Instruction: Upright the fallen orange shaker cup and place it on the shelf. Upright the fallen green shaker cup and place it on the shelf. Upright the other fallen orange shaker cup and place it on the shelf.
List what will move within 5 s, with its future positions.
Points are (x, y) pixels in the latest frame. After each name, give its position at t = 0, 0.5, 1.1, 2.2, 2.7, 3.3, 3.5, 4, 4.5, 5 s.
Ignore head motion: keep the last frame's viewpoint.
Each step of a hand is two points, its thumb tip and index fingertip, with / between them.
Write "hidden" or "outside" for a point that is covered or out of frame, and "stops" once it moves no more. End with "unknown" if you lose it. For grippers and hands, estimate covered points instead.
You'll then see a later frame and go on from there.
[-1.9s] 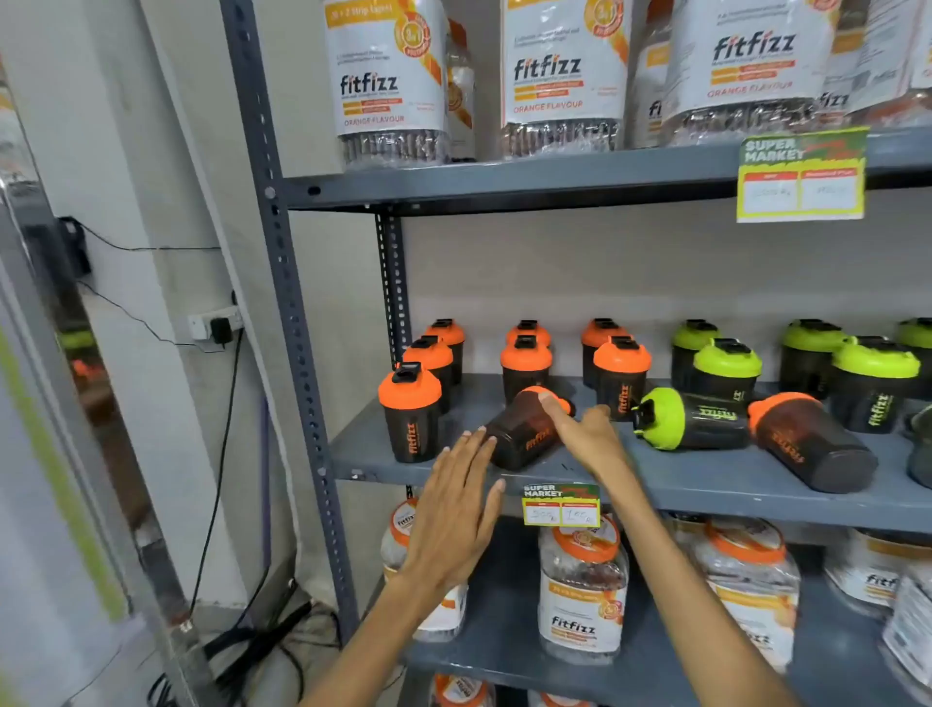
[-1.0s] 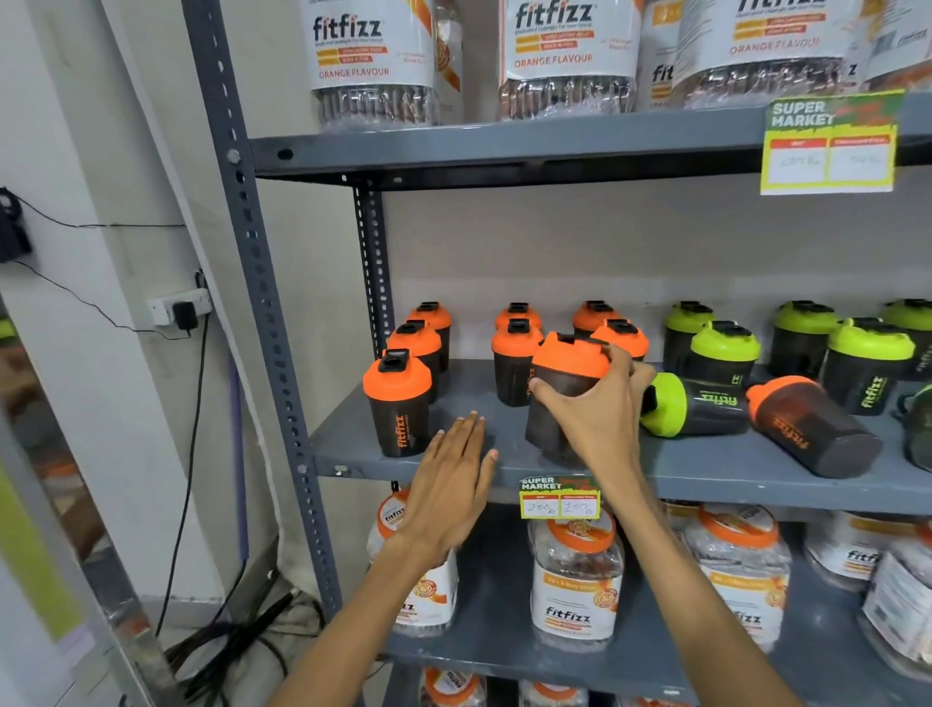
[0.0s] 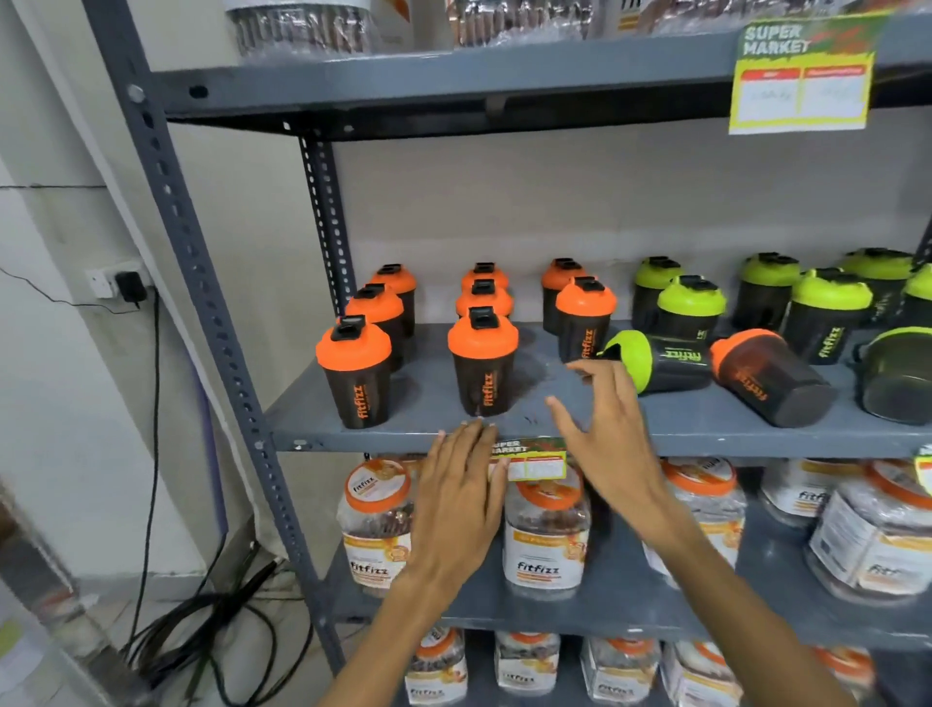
green-lidded black shaker cup: (658, 361) (649, 366) (690, 349) stops
orange-lidded black shaker cup: (770, 378) (770, 378) (770, 378) (777, 382) (724, 392) (594, 356) stops
green-lidded black shaker cup: (894, 373) (894, 373) (894, 373) (894, 373) (894, 373) (894, 373) (894, 373) (894, 373) (889, 376) (927, 375)
left hand: (498, 460)/(489, 430) (610, 403)/(584, 386) (608, 419)/(584, 410) (609, 417)/(584, 405) (587, 434)/(565, 409) (564, 438)/(544, 412) (565, 438)/(545, 411) (849, 452)/(812, 416) (878, 412)/(813, 384) (865, 415)/(811, 410)
right hand: (552, 400)/(571, 365) (649, 381)/(625, 317) (678, 360)/(704, 291) (772, 379)/(787, 379) (725, 449)/(724, 393) (601, 403)/(599, 367) (618, 415)/(630, 369) (930, 417)/(923, 417) outside outside/(930, 382)

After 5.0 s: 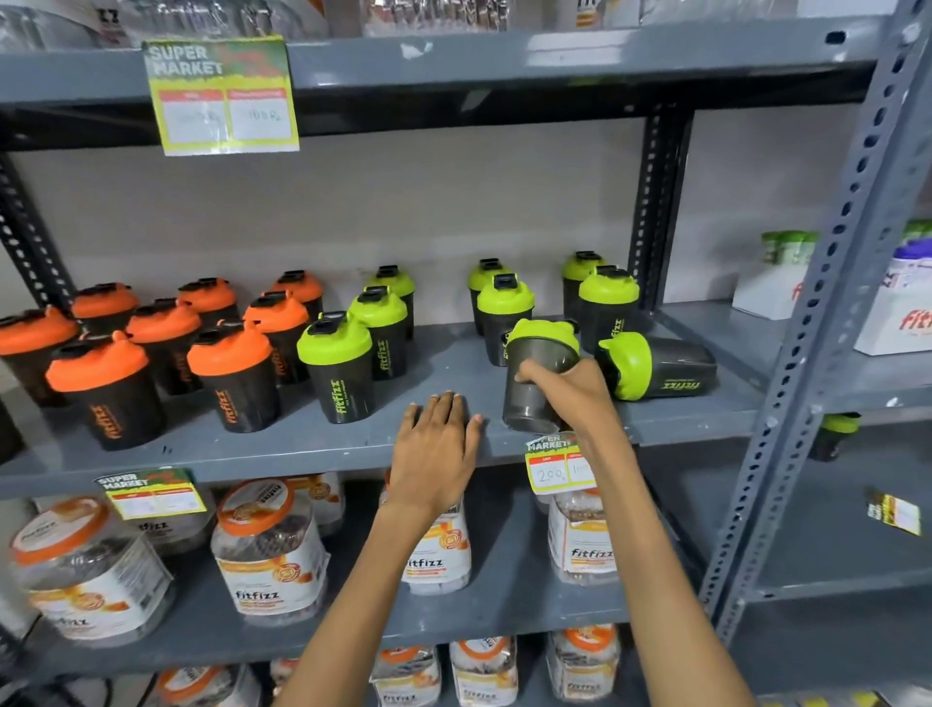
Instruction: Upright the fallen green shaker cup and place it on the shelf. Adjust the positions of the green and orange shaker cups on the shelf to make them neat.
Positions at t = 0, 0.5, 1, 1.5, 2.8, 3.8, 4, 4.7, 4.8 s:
green-lidded black shaker cup: (539, 375) (516, 352) (518, 356) (518, 356) (518, 356) (527, 350) (525, 350) (518, 355) (519, 355)
green-lidded black shaker cup: (657, 367) (657, 367) (657, 367) (638, 362) (643, 346) (641, 343) (642, 343) (648, 346) (650, 345)
left hand: (475, 418)/(458, 414) (473, 418)/(456, 410) (477, 417)/(459, 399) (507, 418)/(483, 402) (555, 373)/(470, 370) (569, 375)/(504, 357) stops
right hand: (516, 375)/(529, 382) (479, 380)/(548, 337) (567, 392)/(582, 344) (659, 397)/(634, 323) (644, 382)/(711, 341) (616, 380)/(683, 348) stops

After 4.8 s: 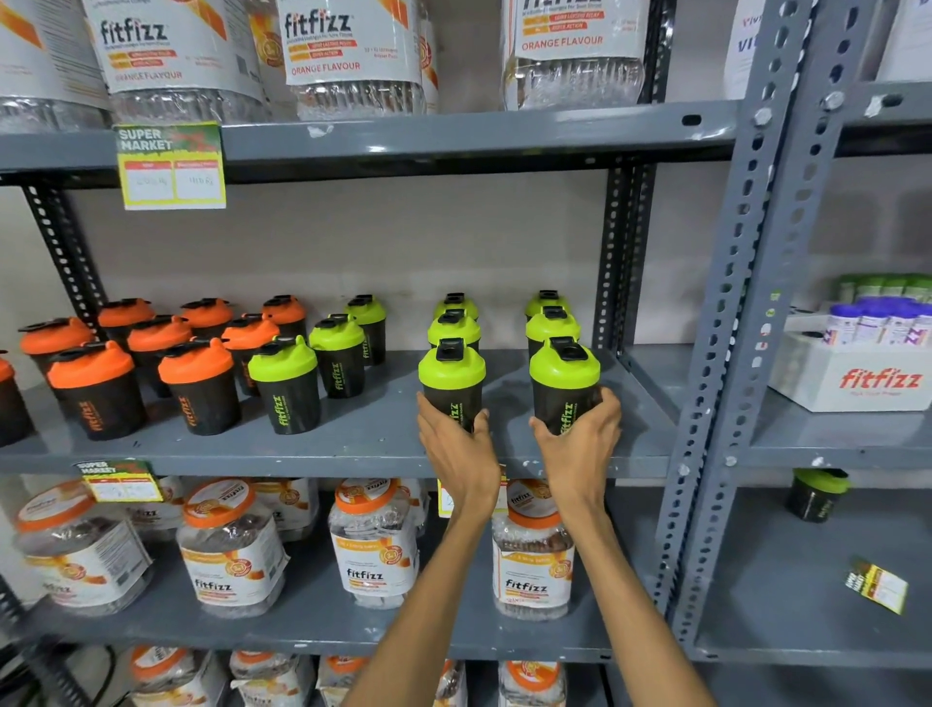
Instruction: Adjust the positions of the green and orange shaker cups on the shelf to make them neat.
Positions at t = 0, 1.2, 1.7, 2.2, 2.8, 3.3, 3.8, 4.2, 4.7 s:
green-lidded black shaker cup: (285, 385) (285, 385) (284, 378) (307, 384) (301, 387) stops
green-lidded black shaker cup: (451, 385) (499, 391) stops
green-lidded black shaker cup: (564, 385) (514, 391) (514, 391) (514, 391) (514, 391) (514, 391) hidden hidden hidden
orange-lidded black shaker cup: (10, 402) (10, 402) (10, 402) (10, 402) (10, 402) (10, 402) (10, 402) (41, 391) (52, 391)
left hand: (485, 412)/(420, 391) (216, 407)/(138, 385) (219, 413)/(176, 385) (229, 413)/(187, 382) (226, 418)/(175, 392) (225, 423)/(153, 398) (8, 457)/outside outside outside
right hand: (530, 422)/(600, 391) (246, 416)/(334, 378) (254, 412)/(313, 381) (275, 419)/(330, 386) (271, 422)/(324, 389) (259, 430)/(337, 392) (90, 458)/(94, 441) (38, 416)/(123, 379) (54, 419)/(109, 391)

